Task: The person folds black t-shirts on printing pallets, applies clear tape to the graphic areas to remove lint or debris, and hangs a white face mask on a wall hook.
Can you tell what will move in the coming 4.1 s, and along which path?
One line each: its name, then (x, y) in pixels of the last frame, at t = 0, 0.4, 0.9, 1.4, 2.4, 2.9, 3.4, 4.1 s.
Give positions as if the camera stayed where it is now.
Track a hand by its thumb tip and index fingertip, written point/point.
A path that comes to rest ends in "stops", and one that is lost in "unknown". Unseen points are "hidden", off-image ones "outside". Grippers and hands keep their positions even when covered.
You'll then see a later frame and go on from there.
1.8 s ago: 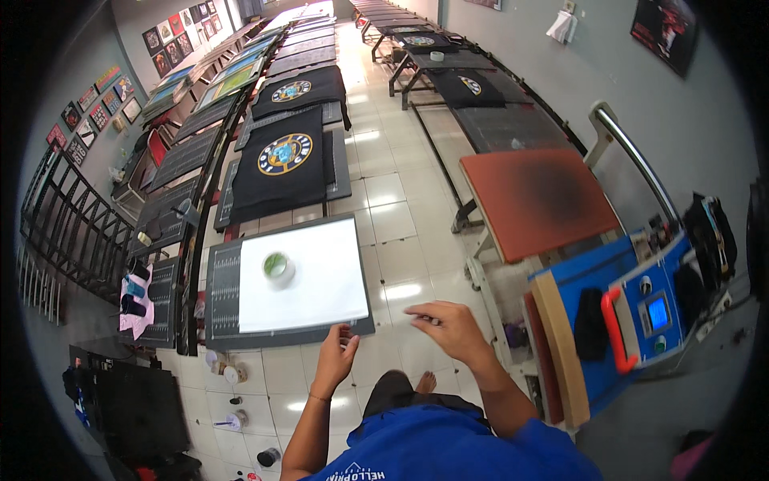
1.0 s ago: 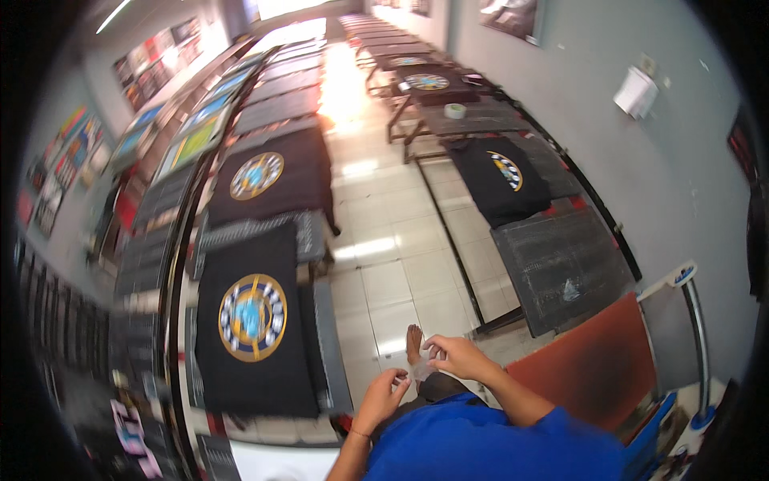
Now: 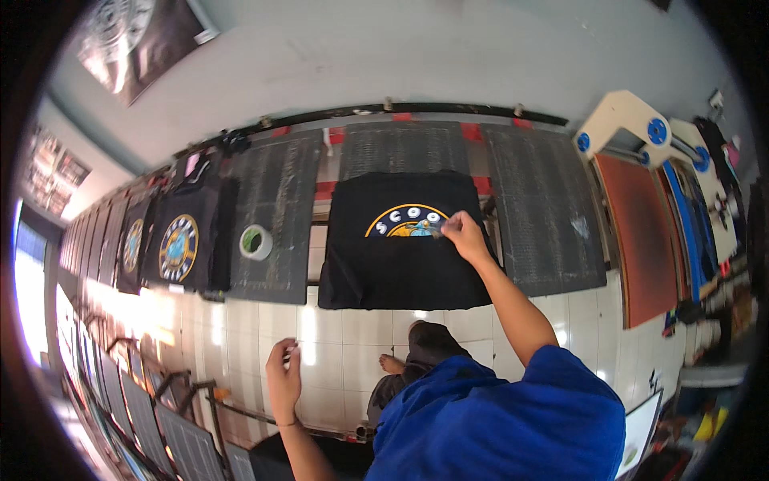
piece of clear tape: (437, 230) (448, 212) (447, 203) (443, 208) (442, 208) (447, 213) (448, 216) (443, 204)
left hand: (299, 352)/(297, 344) (382, 244)/(382, 237) (457, 183)/(460, 182) (450, 186)/(456, 185) (455, 177)/(464, 189) (453, 173)/(464, 188) stops
right hand: (442, 230)/(449, 226) (445, 216)/(460, 208) (442, 214)/(463, 201) (442, 215)/(458, 205) (438, 219)/(441, 219) (446, 216)/(461, 212) (447, 219)/(461, 212) (442, 212)/(456, 207)

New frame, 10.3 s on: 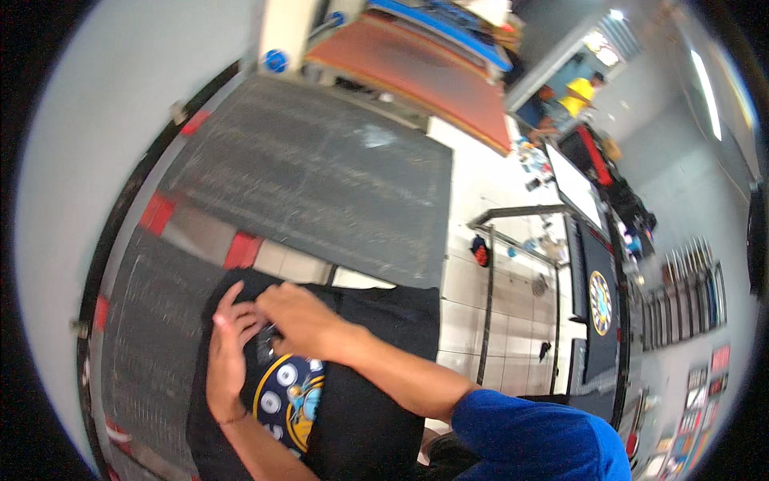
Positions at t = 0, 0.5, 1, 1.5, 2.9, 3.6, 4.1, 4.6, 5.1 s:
piece of clear tape: (267, 343) (262, 344) (264, 344) (267, 344) (278, 334) (279, 329) (279, 330) (287, 341) (281, 313)
left hand: (215, 311)/(242, 285) (208, 311)/(238, 286) (211, 310)/(239, 285) (213, 309)/(241, 285) (228, 304)/(252, 284) (231, 303)/(249, 284) (232, 301)/(248, 282) (226, 301)/(249, 283) (274, 321)/(273, 314)
right hand: (280, 342)/(269, 314) (278, 350)/(261, 315) (278, 348)/(262, 312) (277, 344)/(267, 316) (282, 338)/(281, 315) (282, 338)/(280, 313) (280, 337)/(278, 314) (299, 361)/(296, 344) (291, 310)/(277, 292)

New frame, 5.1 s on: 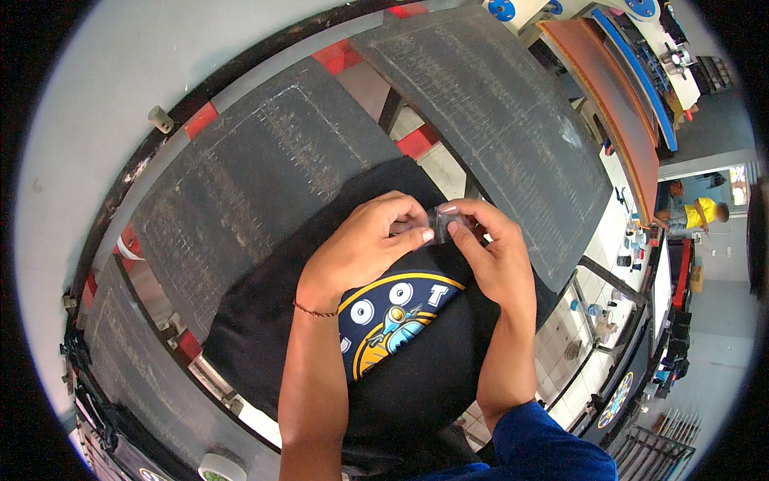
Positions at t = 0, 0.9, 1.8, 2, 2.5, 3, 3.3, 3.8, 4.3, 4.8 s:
piece of clear tape: (437, 225) (440, 270) (429, 253) (441, 270) (414, 241) (415, 242) (415, 239) (413, 245) (420, 268) (427, 256)
left hand: (425, 229)/(423, 222) (404, 215)/(412, 179) (408, 222)/(408, 204) (408, 220)/(408, 203) stops
right hand: (453, 228)/(450, 203) (423, 257)/(438, 258) (429, 245)/(440, 244) (435, 249)/(441, 250) (410, 251)/(428, 244) (412, 253)/(432, 244) (413, 250)/(432, 243) (412, 267)/(419, 258) (418, 257)/(433, 251) (423, 258)/(431, 250)

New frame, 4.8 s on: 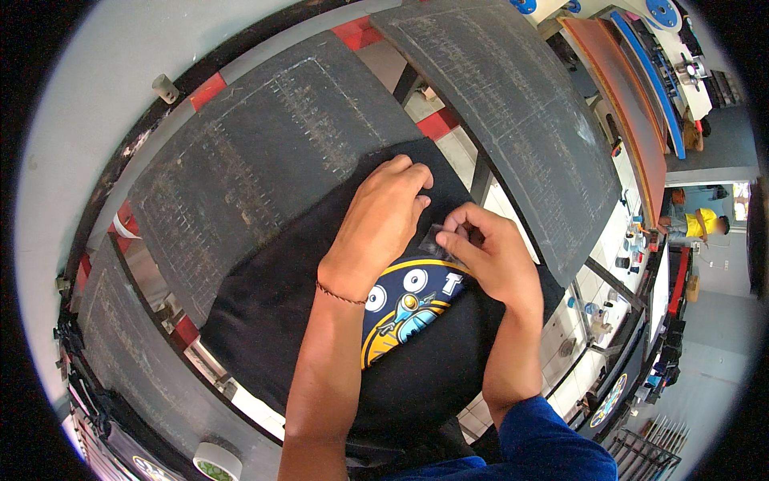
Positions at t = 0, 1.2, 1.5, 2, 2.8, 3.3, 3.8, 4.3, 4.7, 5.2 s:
piece of clear tape: (442, 243) (432, 227) (433, 225) (424, 348) (451, 249) (426, 216) (420, 238) (421, 220) (420, 341) (424, 222)
right hand: (438, 244)/(446, 237) (429, 238)/(441, 231) (429, 237)/(441, 232) (439, 361)/(439, 350) (445, 255)/(456, 210) (420, 234)/(442, 222) (423, 256)/(438, 242) (419, 232)/(442, 222) (437, 334)/(452, 312) (424, 231)/(446, 204)

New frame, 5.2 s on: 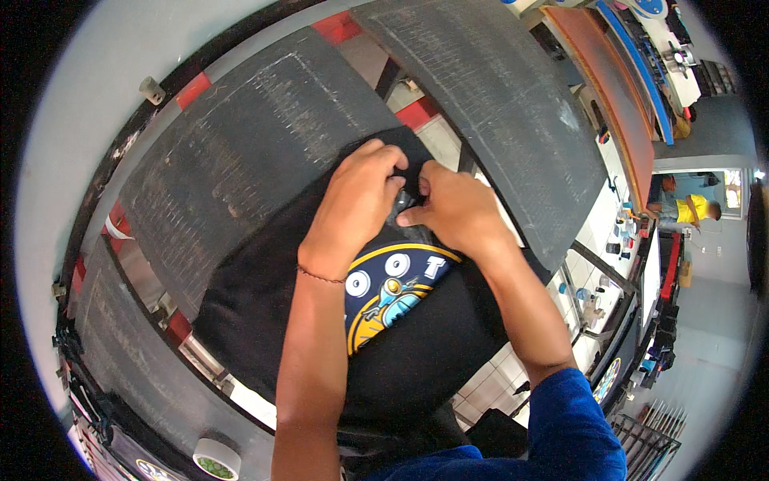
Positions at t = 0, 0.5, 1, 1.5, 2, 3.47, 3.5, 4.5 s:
piece of clear tape: (404, 208) (398, 295) (402, 209) (405, 357) (276, 281) (263, 302) (270, 296) (219, 412)
left hand: (397, 179)/(396, 164) (394, 176)/(394, 162) (394, 177)/(397, 161) (398, 176)/(392, 160) (245, 287)/(251, 261) (245, 295)/(269, 242) stops
right hand: (403, 217)/(425, 190) (404, 309)/(433, 273) (397, 220)/(423, 187) (405, 362)/(419, 326) (275, 286)/(302, 265) (256, 318)/(290, 304) (261, 306)/(297, 293) (230, 425)/(243, 405)

